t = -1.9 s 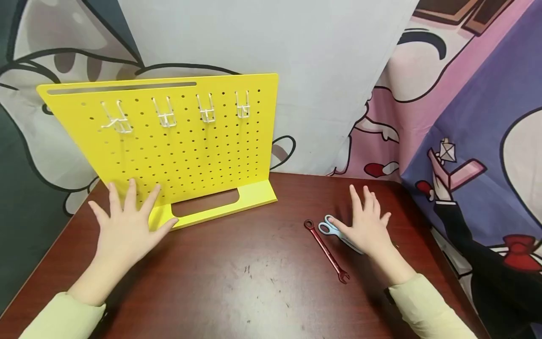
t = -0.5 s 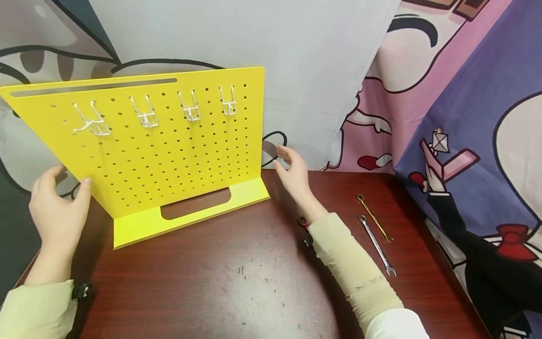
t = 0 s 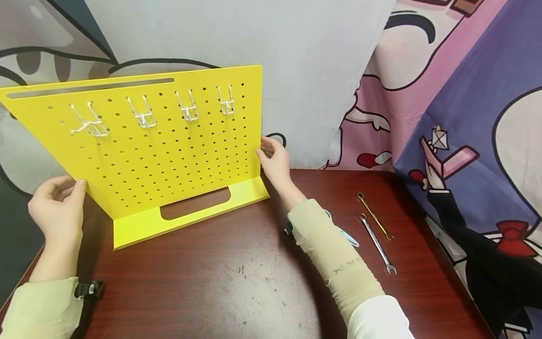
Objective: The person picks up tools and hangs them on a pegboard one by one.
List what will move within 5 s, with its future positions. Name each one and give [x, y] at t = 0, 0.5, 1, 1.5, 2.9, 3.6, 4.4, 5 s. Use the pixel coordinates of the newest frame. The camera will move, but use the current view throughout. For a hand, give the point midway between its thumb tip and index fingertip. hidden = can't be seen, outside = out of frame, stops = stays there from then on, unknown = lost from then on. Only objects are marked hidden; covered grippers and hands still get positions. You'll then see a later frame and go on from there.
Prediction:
yellow pegboard: [170, 148] [171, 148] [176, 148] [204, 146] [258, 142] stops
left hand: [75, 180] [77, 181] [81, 179] [114, 169] [178, 147] [165, 129] [175, 67] [194, 72]
right hand: [258, 143] [258, 141] [263, 142] [285, 143] [332, 153] stops

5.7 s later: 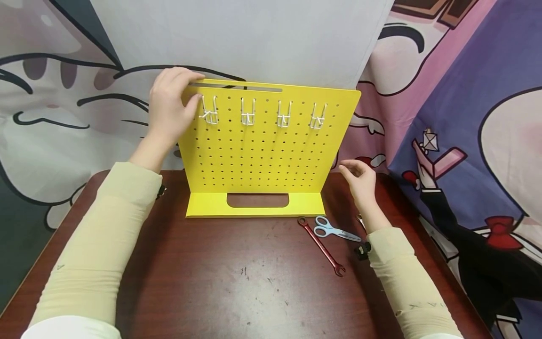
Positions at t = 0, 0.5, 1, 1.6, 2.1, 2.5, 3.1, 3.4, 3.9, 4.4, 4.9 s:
gold wrench: hidden [370, 215] [370, 215] [370, 215] [370, 215] [370, 215] [371, 216] [369, 216] [368, 212] [357, 198] [341, 183]
right hand: [342, 165] [354, 181] [368, 197] [370, 208] [368, 211] [369, 213] [369, 215] [368, 216] [366, 210] [356, 196] [339, 180]

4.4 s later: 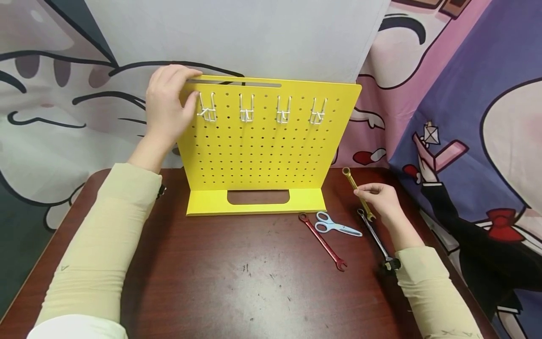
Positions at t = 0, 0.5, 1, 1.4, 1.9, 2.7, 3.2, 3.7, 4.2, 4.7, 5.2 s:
gold wrench: [358, 193] [342, 178] [331, 161] [324, 151] [320, 149] [315, 141] [313, 139] stops
right hand: [357, 191] [340, 176] [331, 159] [325, 150] [321, 147] [315, 139] [312, 139] [315, 147] [333, 171] [354, 196] [370, 214]

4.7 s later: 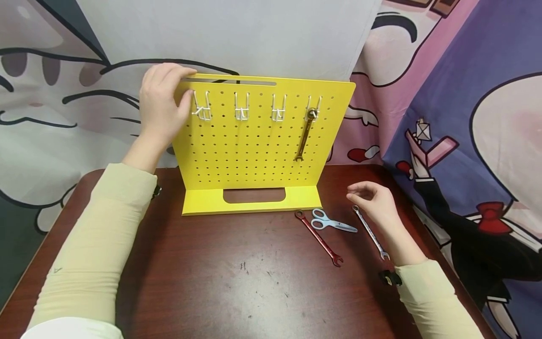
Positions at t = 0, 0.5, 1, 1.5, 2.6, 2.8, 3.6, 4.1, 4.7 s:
silver wrench: [370, 233] [370, 233] [370, 233] [370, 232] [370, 231] [371, 232] [374, 231] [363, 215] [342, 202]
right hand: [349, 192] [365, 210] [369, 223] [367, 226] [367, 228] [368, 228] [368, 227] [359, 210] [339, 198]

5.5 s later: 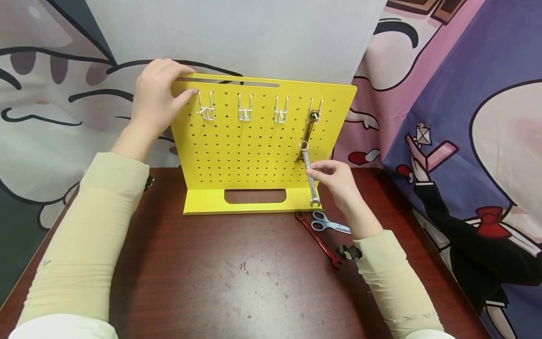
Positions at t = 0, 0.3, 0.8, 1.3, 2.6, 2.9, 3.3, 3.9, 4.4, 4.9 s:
silver wrench: [309, 173] [297, 163] [286, 150] [280, 145] [276, 137] stops
right hand: [307, 170] [295, 158] [284, 145] [279, 138] [281, 149] [289, 164] [305, 187] [325, 210] [332, 222] [336, 225]

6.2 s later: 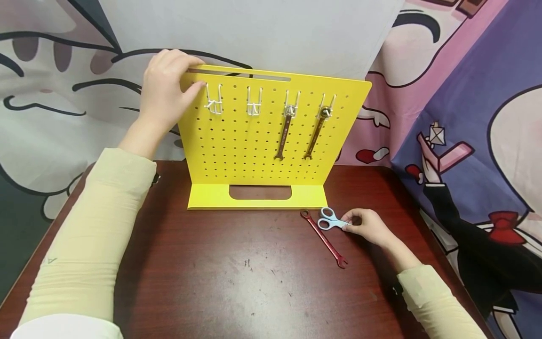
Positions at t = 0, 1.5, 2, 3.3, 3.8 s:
light blue scissors: [338, 222] [314, 181] [298, 172] [278, 132] [271, 131]
right hand: [344, 227] [318, 186] [301, 178] [271, 138] [263, 137]

